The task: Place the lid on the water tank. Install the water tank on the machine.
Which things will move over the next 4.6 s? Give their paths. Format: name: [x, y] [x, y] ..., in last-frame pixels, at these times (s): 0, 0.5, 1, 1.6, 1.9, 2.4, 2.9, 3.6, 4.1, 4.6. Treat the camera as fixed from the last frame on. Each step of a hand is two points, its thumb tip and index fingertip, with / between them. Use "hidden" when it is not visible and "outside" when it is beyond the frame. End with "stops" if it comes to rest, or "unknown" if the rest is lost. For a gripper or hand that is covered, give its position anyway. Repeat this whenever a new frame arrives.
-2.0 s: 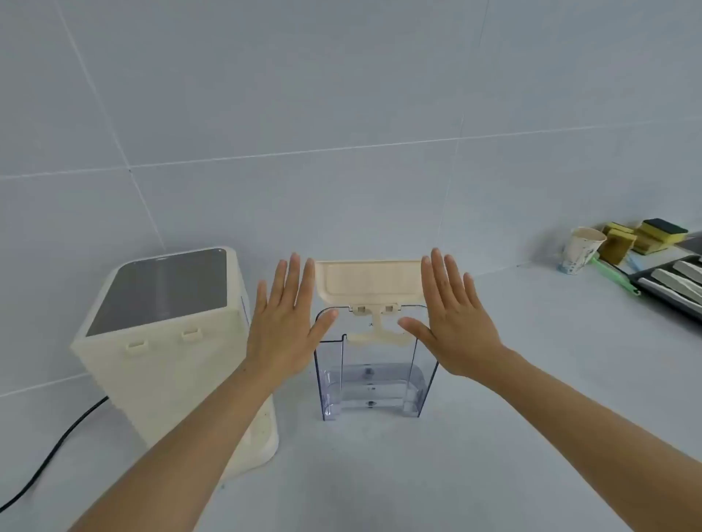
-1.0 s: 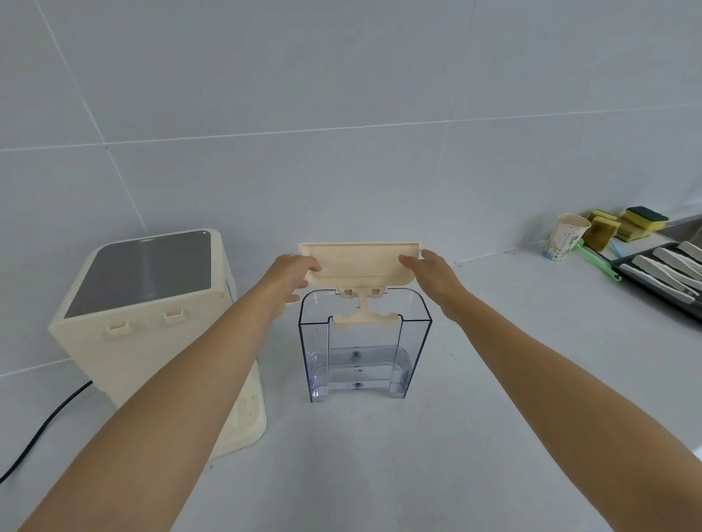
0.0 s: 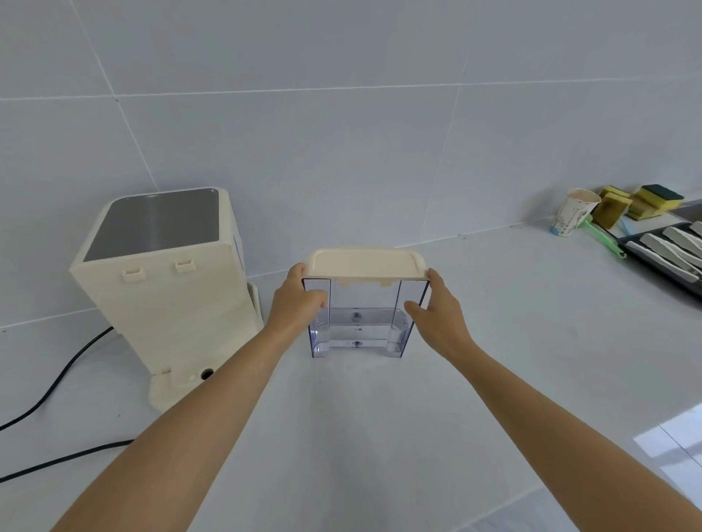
cream water tank lid: [365, 264] [360, 264] [360, 263] [362, 282] [364, 283] [372, 281] [372, 284] [354, 274] [362, 278] [364, 277]
clear plastic water tank: [361, 316] [361, 315] [363, 314] [365, 348] [354, 355] [356, 351] [357, 381] [357, 330] stops
left hand: [321, 296]/[311, 265] [325, 314]/[285, 277] [359, 297]/[301, 271] [361, 271]/[340, 253] [370, 265]/[367, 257] [371, 265]/[351, 240] [382, 361]/[366, 320] [321, 298]/[317, 255] [326, 299]/[315, 250] [340, 322]/[300, 265]
right hand: [411, 299]/[421, 268] [406, 257]/[426, 237] [395, 255]/[397, 253] [376, 297]/[394, 308] [371, 310]/[382, 330] [396, 253]/[409, 241] [359, 246]/[354, 238] [387, 261]/[395, 250] [396, 272]/[412, 253] [387, 326]/[419, 277]

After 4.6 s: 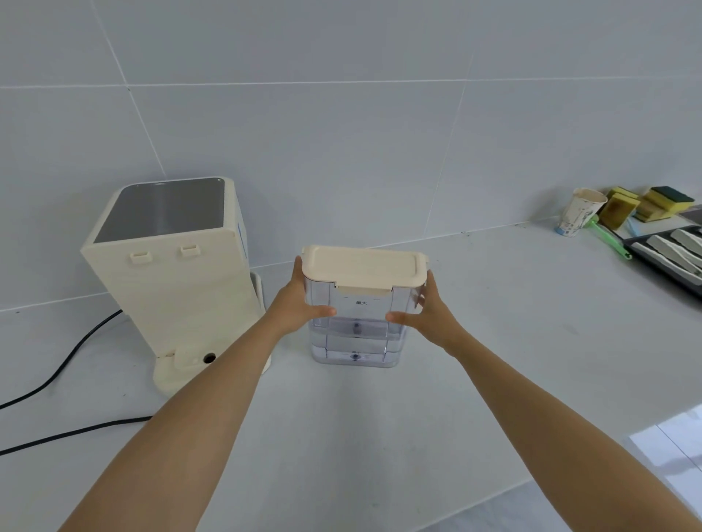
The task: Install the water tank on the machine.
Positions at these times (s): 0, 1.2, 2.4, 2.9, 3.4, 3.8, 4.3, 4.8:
cream water tank lid: [363, 268] [303, 238] [150, 225] [153, 233] [158, 247] [161, 254] stops
clear plastic water tank: [359, 324] [305, 304] [158, 301] [162, 307] [168, 315] [171, 320] stops
left hand: [338, 310]/[301, 255] [282, 296]/[256, 254] [129, 296]/[99, 250] [130, 301]/[112, 261] [136, 313]/[120, 274] [140, 318]/[123, 277] [141, 321]/[125, 281] [142, 323]/[123, 282]
right hand: [384, 315]/[417, 270] [329, 296]/[351, 254] [198, 291]/[221, 253] [197, 297]/[224, 260] [200, 305]/[228, 268] [202, 310]/[230, 270] [203, 314]/[230, 277] [203, 312]/[232, 278]

